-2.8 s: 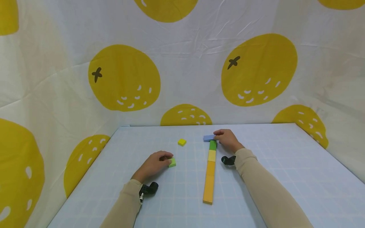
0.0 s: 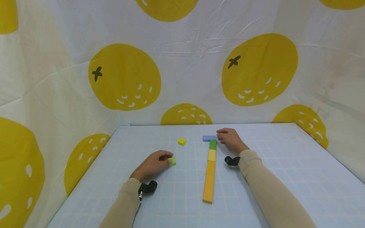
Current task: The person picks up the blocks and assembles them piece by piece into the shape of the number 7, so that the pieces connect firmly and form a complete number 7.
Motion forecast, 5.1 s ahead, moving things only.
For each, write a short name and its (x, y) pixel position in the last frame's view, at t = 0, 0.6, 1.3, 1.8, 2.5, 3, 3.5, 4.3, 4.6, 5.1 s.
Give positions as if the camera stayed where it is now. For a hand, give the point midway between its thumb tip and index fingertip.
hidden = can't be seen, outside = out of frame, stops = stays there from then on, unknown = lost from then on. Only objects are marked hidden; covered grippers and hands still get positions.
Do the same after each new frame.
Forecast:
right hand: (217, 134) (226, 134) (240, 146) (243, 153) (244, 159) stops

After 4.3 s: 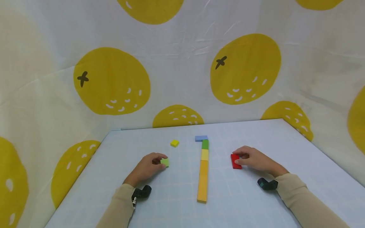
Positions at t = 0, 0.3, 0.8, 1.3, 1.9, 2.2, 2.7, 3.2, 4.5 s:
light green square block: (165, 162) (165, 162) (168, 160) (172, 154) (175, 149) (177, 147) (183, 145) (187, 143) (192, 139)
left hand: (165, 164) (165, 162) (168, 160) (172, 155) (175, 149) (177, 146) (183, 146) (188, 145) (192, 140)

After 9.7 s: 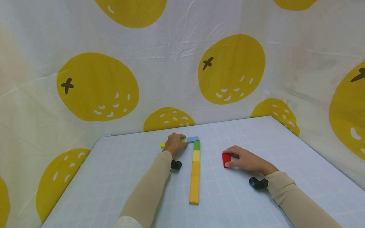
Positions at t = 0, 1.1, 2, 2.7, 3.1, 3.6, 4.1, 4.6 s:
left hand: (185, 142) (174, 139) (165, 145) stops

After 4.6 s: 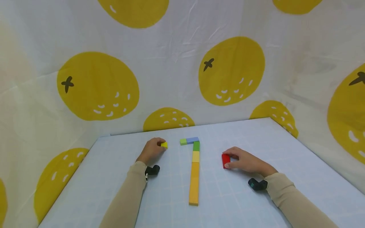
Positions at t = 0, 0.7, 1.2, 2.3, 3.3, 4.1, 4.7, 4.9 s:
bright yellow square block: (164, 144) (165, 144) (164, 143) (170, 143) (173, 142) (176, 141) stops
left hand: (164, 147) (164, 146) (165, 144) (170, 146) (174, 143) (176, 143) stops

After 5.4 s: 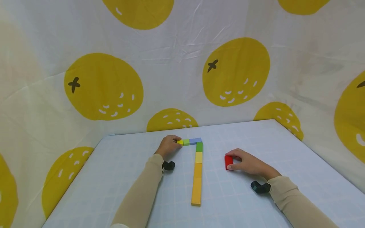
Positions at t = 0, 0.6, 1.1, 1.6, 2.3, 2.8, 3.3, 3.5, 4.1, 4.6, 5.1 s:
red rectangular block: (229, 162) (229, 163) (229, 163) (229, 163) (229, 161) (228, 159) (229, 158) (228, 157) (230, 155) (228, 155) (224, 154)
left hand: (180, 144) (181, 144) (179, 143) (174, 150) (184, 167) (192, 180) (195, 187) stops
right hand: (227, 163) (227, 163) (227, 163) (228, 163) (227, 163) (226, 161) (227, 158) (227, 156) (228, 153) (228, 153) (222, 152)

